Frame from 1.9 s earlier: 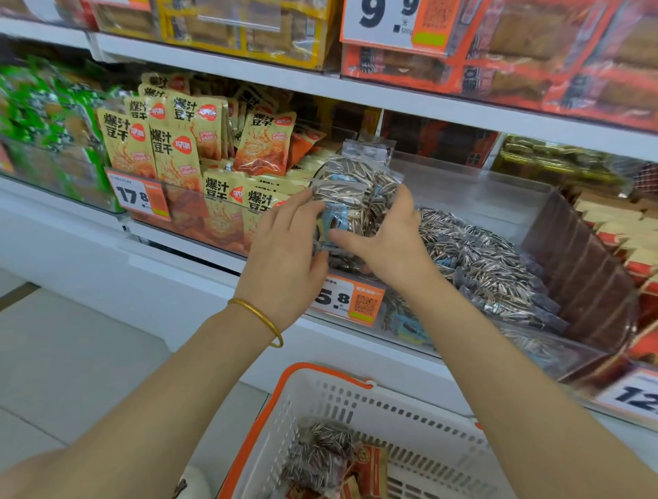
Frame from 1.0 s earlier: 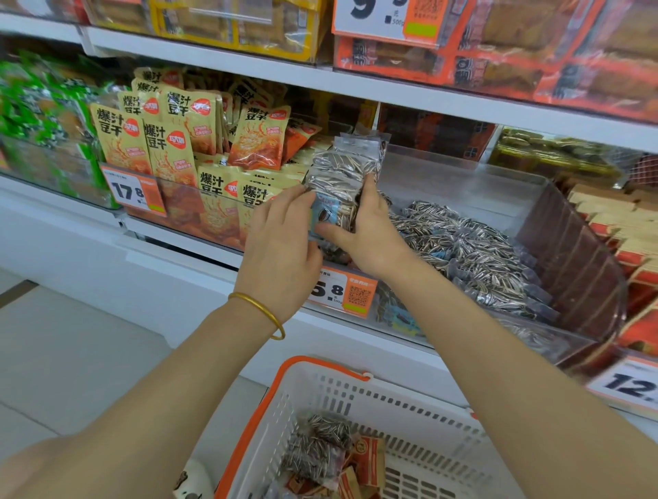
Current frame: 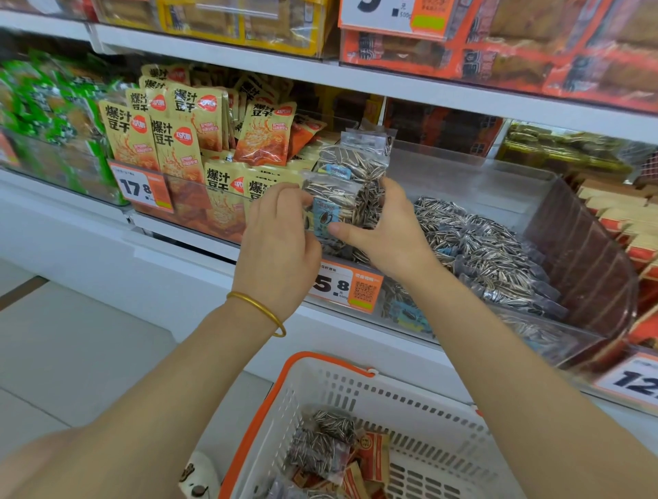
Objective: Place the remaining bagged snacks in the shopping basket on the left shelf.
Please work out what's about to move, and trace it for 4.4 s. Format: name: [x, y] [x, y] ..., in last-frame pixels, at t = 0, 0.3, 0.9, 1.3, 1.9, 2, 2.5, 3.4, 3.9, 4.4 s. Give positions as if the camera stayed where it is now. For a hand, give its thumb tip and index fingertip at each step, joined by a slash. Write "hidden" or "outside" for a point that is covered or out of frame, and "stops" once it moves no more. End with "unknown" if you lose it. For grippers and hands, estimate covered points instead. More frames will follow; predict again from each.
clear sunflower seed bag with blue label: hidden hidden hidden hidden hidden hidden hidden hidden [321, 470] [303, 473]
left hand: [303, 234]/[305, 203] [303, 234]/[313, 192] [300, 233]/[314, 189] [298, 237]/[316, 204] [294, 259]/[318, 235] [302, 306]/[325, 291] [290, 433]/[305, 418] [292, 431]/[297, 416] [309, 443]/[313, 421] [303, 432]/[311, 406]
right hand: [326, 222]/[377, 175] [339, 205]/[361, 198] [348, 186]/[364, 192] [345, 194]/[362, 201] [361, 206]/[378, 210] [365, 254]/[377, 259] outside/[295, 494] outside outside [332, 474]/[340, 471]

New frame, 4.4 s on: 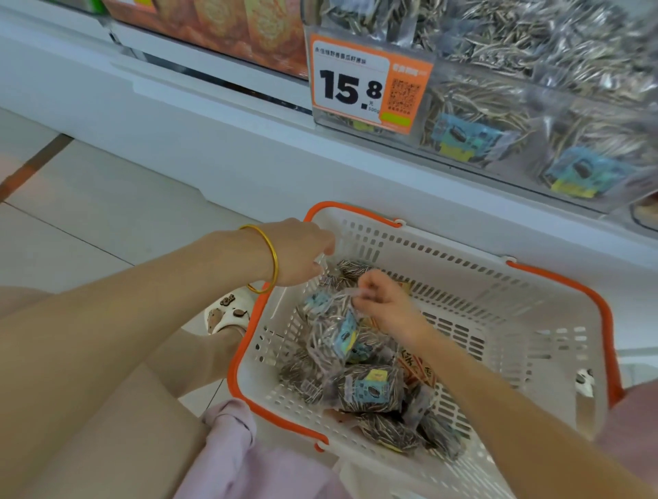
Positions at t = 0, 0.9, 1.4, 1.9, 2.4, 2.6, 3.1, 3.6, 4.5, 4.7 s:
clear sunflower seed bag with blue label: [325, 296] [428, 259] [414, 251] [418, 244] [408, 263] [415, 272] [415, 109] hidden hidden hidden
clear sunflower seed bag with blue label: [340, 333] outside outside outside [642, 291] outside [590, 47] outside outside outside
left hand: [325, 263]/[334, 244] [444, 233]/[457, 244] [440, 218]/[448, 239] [423, 213]/[458, 238] [429, 243]/[422, 239] [443, 251]/[445, 254] [489, 33]/[432, 21] outside outside [333, 12]/outside
right hand: [353, 302]/[361, 299] [511, 290]/[511, 256] [509, 277]/[500, 259] [482, 289]/[461, 251] [502, 284]/[497, 230] [492, 287]/[490, 235] [513, 170]/[458, 44] outside outside outside

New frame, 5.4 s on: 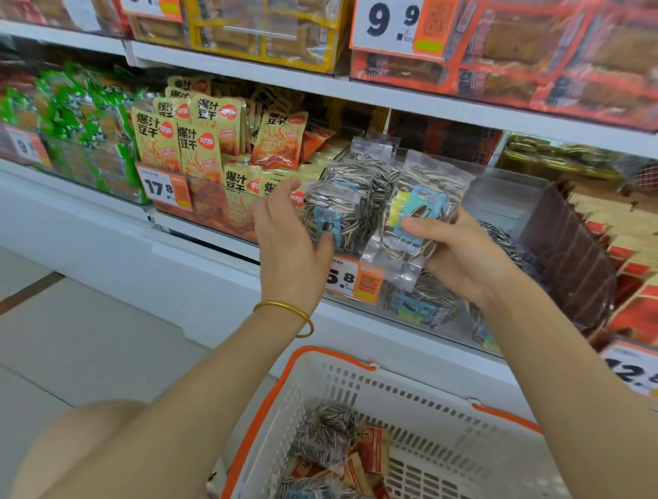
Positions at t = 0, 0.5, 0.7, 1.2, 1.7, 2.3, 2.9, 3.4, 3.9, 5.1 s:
clear sunflower seed bag with blue label: [332, 214] [343, 205] [337, 199] [337, 197] [322, 214] stops
clear sunflower seed bag with blue label: [419, 213] [422, 199] [403, 195] [413, 196] [437, 209] [424, 168] [407, 173] [404, 180] stops
left hand: [329, 232]/[298, 182] [340, 237]/[357, 194] [333, 225]/[354, 192] [327, 225]/[352, 183] [381, 258]/[398, 243] [437, 283]/[423, 277] [436, 283]/[422, 280] [430, 300]/[440, 286] [375, 463]/[375, 455] outside/[378, 467]
right hand: [399, 230]/[390, 200] [406, 196]/[398, 186] [390, 190]/[378, 183] [399, 193]/[389, 188] [430, 205]/[420, 202] [415, 172]/[443, 160] [409, 176]/[437, 170] [424, 182]/[440, 172] outside outside

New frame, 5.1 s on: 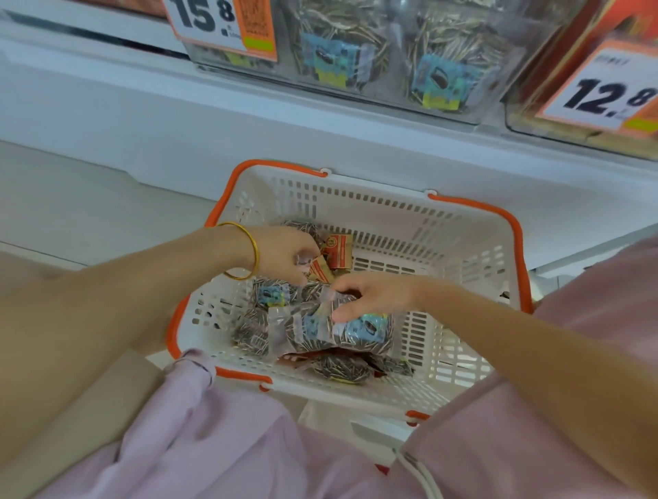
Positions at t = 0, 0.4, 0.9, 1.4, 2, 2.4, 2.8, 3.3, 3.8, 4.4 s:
clear sunflower seed bag with blue label: [302, 327] [320, 267] [334, 248] [327, 200] outside hidden hidden hidden hidden hidden
clear sunflower seed bag with blue label: [360, 325] [402, 267] [377, 273] [382, 217] outside outside outside outside outside outside
left hand: [316, 280]/[324, 254] [325, 246]/[333, 248] [377, 239]/[360, 227] [356, 202]/[350, 175] [366, 63]/outside outside [336, 9]/outside outside/[331, 1] stops
right hand: [329, 315]/[322, 307] [373, 225]/[357, 229] [353, 256]/[357, 233] [444, 187]/[422, 193] outside outside outside outside outside outside

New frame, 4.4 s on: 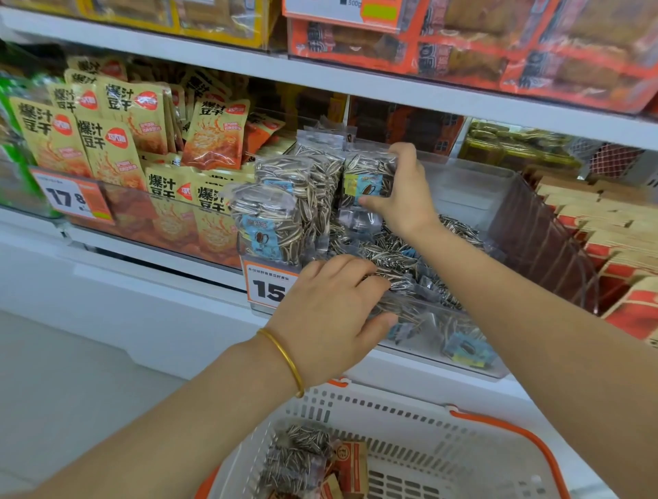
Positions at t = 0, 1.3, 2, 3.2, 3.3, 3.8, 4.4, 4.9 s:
clear sunflower seed bag with blue label: [366, 184] [369, 186] [359, 185] [361, 186] [362, 187] [362, 198] [357, 208] [354, 204]
left hand: [391, 312]/[377, 290] [390, 311]/[378, 291] [389, 313]/[376, 291] [388, 312]/[378, 290] [389, 311]/[378, 289] [388, 311]/[378, 287] [389, 311]/[378, 289] [383, 349]/[385, 320]
right hand: [360, 196]/[388, 150] [363, 204]/[398, 176] [355, 198]/[393, 151] [357, 207]/[387, 148] [358, 208]/[389, 149] [362, 214]/[385, 178] [359, 213]/[391, 173] [387, 228]/[398, 193]

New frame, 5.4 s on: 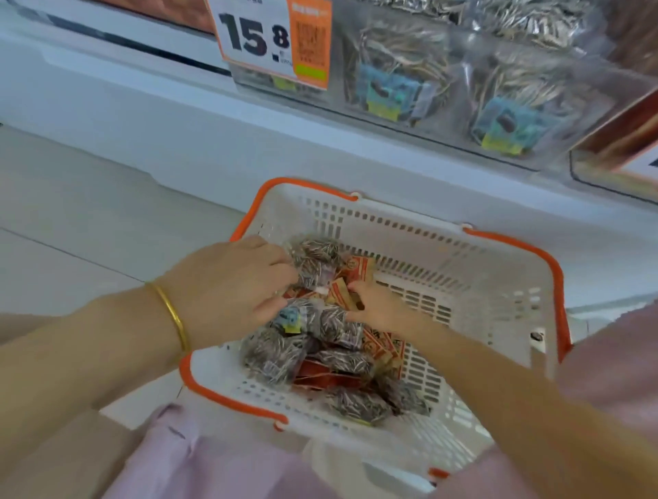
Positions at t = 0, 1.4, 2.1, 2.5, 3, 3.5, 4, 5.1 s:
clear sunflower seed bag with blue label: [294, 317] [377, 209] [369, 232] [389, 179] hidden hidden hidden hidden
clear sunflower seed bag with blue label: [338, 326] [416, 264] [456, 271] [508, 210] outside outside outside outside
left hand: [285, 297]/[280, 290] [362, 208]/[381, 194] [383, 176]/[396, 197] [483, 141]/[407, 81] outside outside outside outside
right hand: [343, 319]/[350, 293] [424, 311]/[410, 257] [456, 273]/[466, 214] [533, 227]/[490, 146] outside outside outside outside

